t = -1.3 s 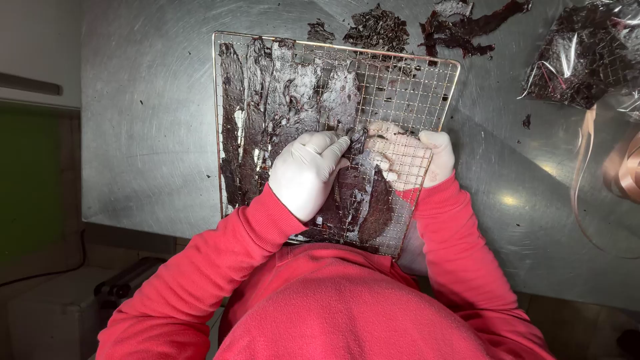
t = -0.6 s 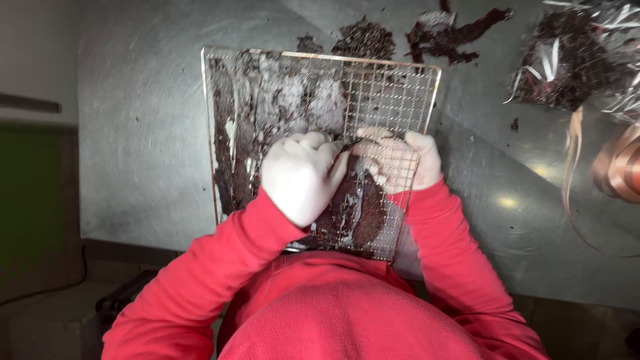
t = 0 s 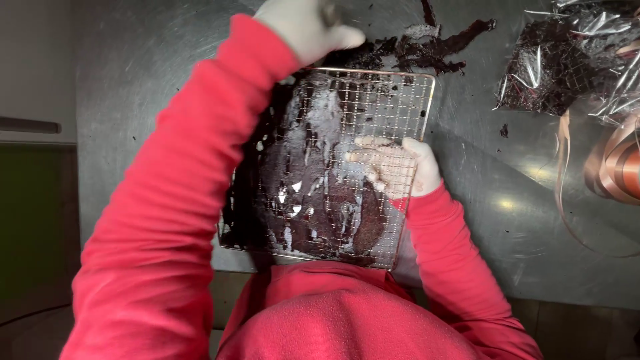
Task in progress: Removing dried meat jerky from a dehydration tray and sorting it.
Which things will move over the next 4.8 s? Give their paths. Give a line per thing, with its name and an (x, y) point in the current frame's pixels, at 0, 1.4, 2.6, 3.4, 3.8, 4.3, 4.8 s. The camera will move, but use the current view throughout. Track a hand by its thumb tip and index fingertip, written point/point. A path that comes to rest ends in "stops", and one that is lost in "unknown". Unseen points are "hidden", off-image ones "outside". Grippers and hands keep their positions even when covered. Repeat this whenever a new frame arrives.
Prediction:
wire dehydration tray with jerky: (322, 168) (314, 181) (315, 186) (318, 188) stops
thin dark jerky strip: hidden hidden hidden hidden (345, 102) (347, 102) (370, 98)
left hand: (357, 38)/(332, 31) (316, 92)/(313, 93) (319, 96)/(317, 98) (325, 98)/(322, 100) stops
right hand: (407, 140)/(358, 142) (316, 83)/(333, 102) (309, 91)/(313, 102) (309, 93)/(321, 101) (331, 95)/(337, 99) (328, 98)/(335, 102) (354, 97)/(362, 104)

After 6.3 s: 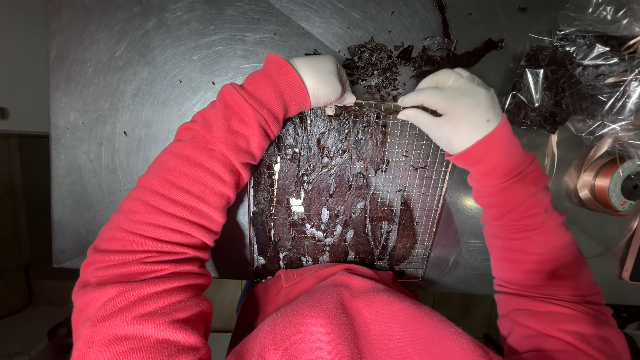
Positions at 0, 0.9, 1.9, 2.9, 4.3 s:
thin dark jerky strip: (424, 109) (448, 54) hidden hidden hidden
left hand: (354, 99)/(345, 102) (352, 94)/(347, 102) (348, 98)/(346, 100) (356, 102)/(354, 104) (374, 93)/(345, 114)
right hand: (404, 114)/(406, 101) (438, 64)/(452, 44) (360, 97)/(361, 104) (354, 98)/(360, 109) (398, 127)/(388, 120)

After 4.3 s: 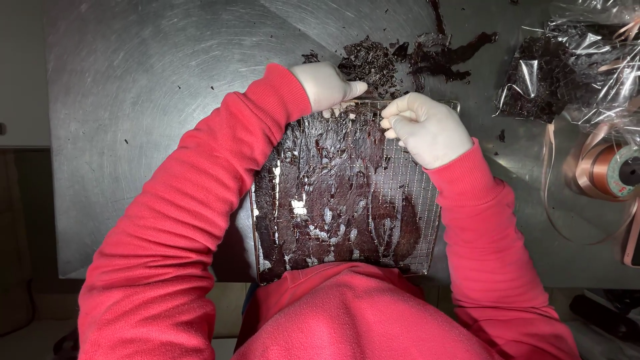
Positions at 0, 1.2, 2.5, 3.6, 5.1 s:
broad dark jerky slice: (369, 140) (374, 142) (488, 27) (445, 23) (445, 23)
small dark jerky piece: hidden hidden hidden (348, 113) (368, 109)
left hand: (370, 88)/(342, 111) (403, 74)/(363, 108) (395, 63)/(368, 106) (346, 99)/(340, 106) (348, 104)/(340, 108)
right hand: (395, 120)/(385, 115) (390, 128)/(389, 117) (512, 12)/(537, 5) (355, 72)/(349, 86) (372, 105)/(376, 101)

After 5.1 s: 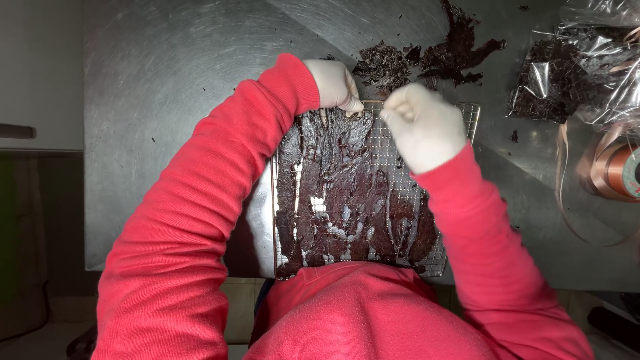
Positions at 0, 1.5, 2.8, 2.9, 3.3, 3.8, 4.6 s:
small dark jerky piece: (383, 115) (447, 55) hidden hidden hidden hidden hidden
left hand: (363, 111)/(354, 114) (371, 93)/(348, 97) (336, 102)/(328, 102) (336, 102)/(328, 105) (334, 102)/(329, 109) (336, 103)/(327, 108) (339, 99)/(334, 107)
right hand: (387, 112)/(391, 108) (458, 44)/(466, 40) (332, 85)/(347, 107) (335, 89)/(347, 111) (327, 86)/(338, 98) (331, 89)/(340, 95) (335, 88)/(340, 94)

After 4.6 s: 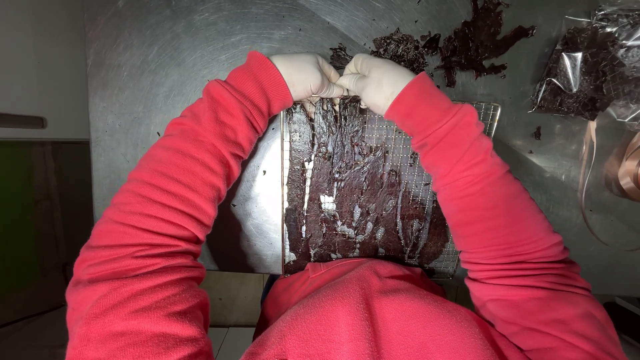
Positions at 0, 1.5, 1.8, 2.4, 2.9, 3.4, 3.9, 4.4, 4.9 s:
left hand: (346, 91)/(341, 99) (342, 87)/(340, 98) (341, 87)/(338, 97) (344, 87)/(333, 101) (325, 59)/(322, 81) (259, 56)/(323, 88) (292, 116)/(320, 124) stops
right hand: (342, 79)/(348, 85) (345, 93)/(347, 94) (355, 84)/(356, 84) (362, 79)/(355, 75) (338, 95)/(344, 92) (335, 91)/(344, 90) (332, 88)/(344, 92) (333, 92)/(345, 96) (339, 87)/(357, 81)

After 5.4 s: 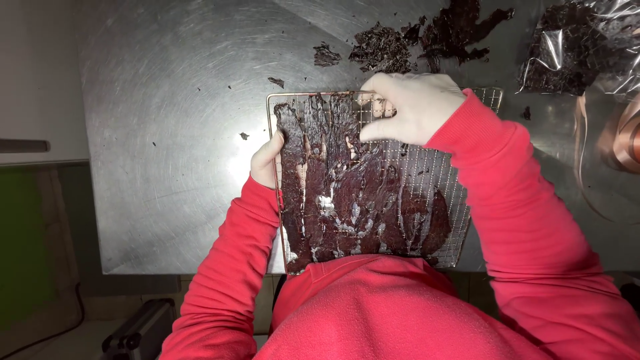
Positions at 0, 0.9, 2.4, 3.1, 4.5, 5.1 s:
left hand: (277, 130)/(308, 131) (283, 132)/(305, 138) (291, 130)/(321, 140) (296, 132)/(318, 135) (295, 133)/(316, 138) (299, 135)/(321, 140)
right hand: (360, 137)/(368, 97) (365, 148)/(366, 98) (368, 125)/(371, 125) stops

